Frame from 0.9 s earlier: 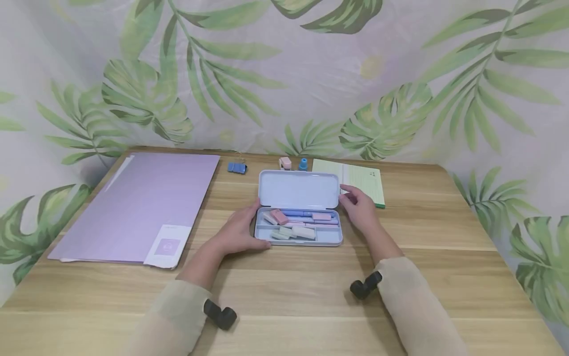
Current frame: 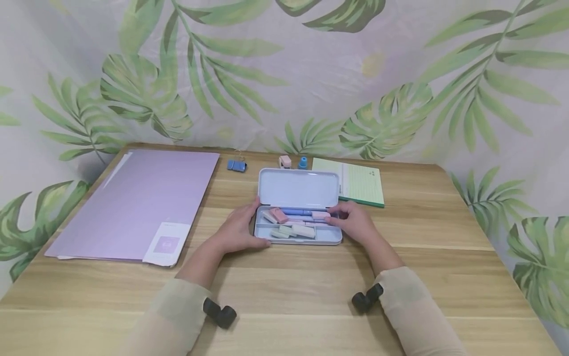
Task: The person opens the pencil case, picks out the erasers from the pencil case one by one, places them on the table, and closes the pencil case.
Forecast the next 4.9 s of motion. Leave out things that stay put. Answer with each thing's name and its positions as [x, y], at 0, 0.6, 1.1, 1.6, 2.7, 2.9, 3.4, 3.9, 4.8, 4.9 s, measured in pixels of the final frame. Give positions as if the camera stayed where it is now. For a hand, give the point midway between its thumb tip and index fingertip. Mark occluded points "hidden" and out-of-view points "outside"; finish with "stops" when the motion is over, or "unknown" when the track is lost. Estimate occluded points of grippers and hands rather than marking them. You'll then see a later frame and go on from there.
light pink eraser: [321, 216] [365, 211] [389, 218] stops
dark pink eraser: [279, 215] [279, 215] [279, 215] [279, 215] [295, 210] [320, 207] [404, 213] [405, 216] stops
right hand: [315, 215] [358, 214] [381, 220] [315, 216] [288, 211] [312, 208] [391, 211] [391, 209] [262, 216] [262, 215]

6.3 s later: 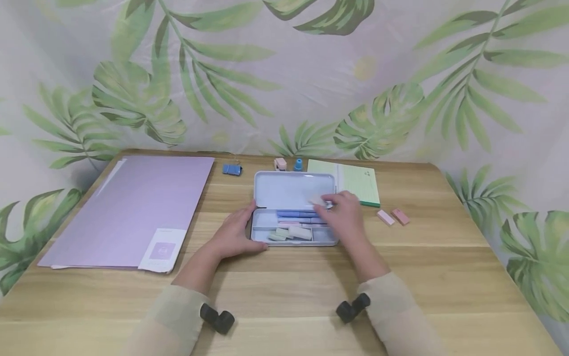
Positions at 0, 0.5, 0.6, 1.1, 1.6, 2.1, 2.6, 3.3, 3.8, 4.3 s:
gray eraser: [318, 203] [413, 212] [416, 214] stops
white eraser: [300, 233] [300, 233] [300, 233] [300, 233] [300, 233] [299, 231] [299, 231] [349, 223] [399, 235] [399, 237]
right hand: [309, 202] [398, 212] [403, 213] [375, 208] [297, 231] [289, 232] [285, 232] [334, 221] [383, 232] [342, 226]

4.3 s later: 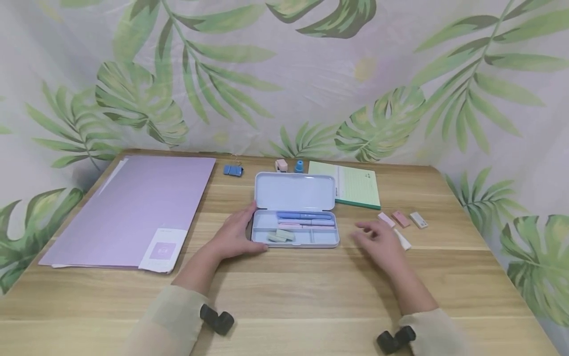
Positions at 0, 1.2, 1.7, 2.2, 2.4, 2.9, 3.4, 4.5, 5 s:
pale green eraser: [284, 234] [286, 232] [360, 218] [416, 237] stops
pale green eraser: [276, 238] [276, 238] [276, 238] [276, 238] [276, 238] [276, 238] [276, 238] [288, 229] [378, 223]
right hand: [342, 228] [285, 233] [356, 226] [410, 241] [409, 240] [320, 229] [276, 237] [285, 231] [374, 226]

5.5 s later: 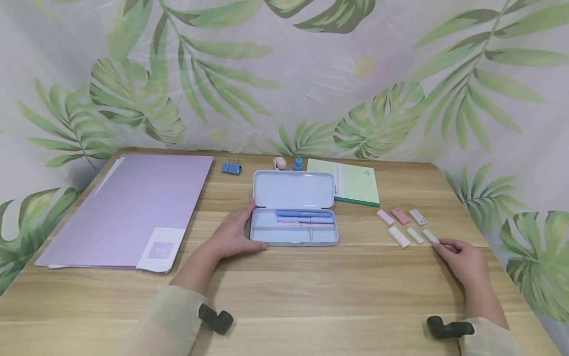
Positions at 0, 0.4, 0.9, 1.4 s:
light blue pencil case: [293, 209] [293, 209] [293, 209] [294, 222]
right hand: [424, 242] [402, 220] [327, 184] unknown

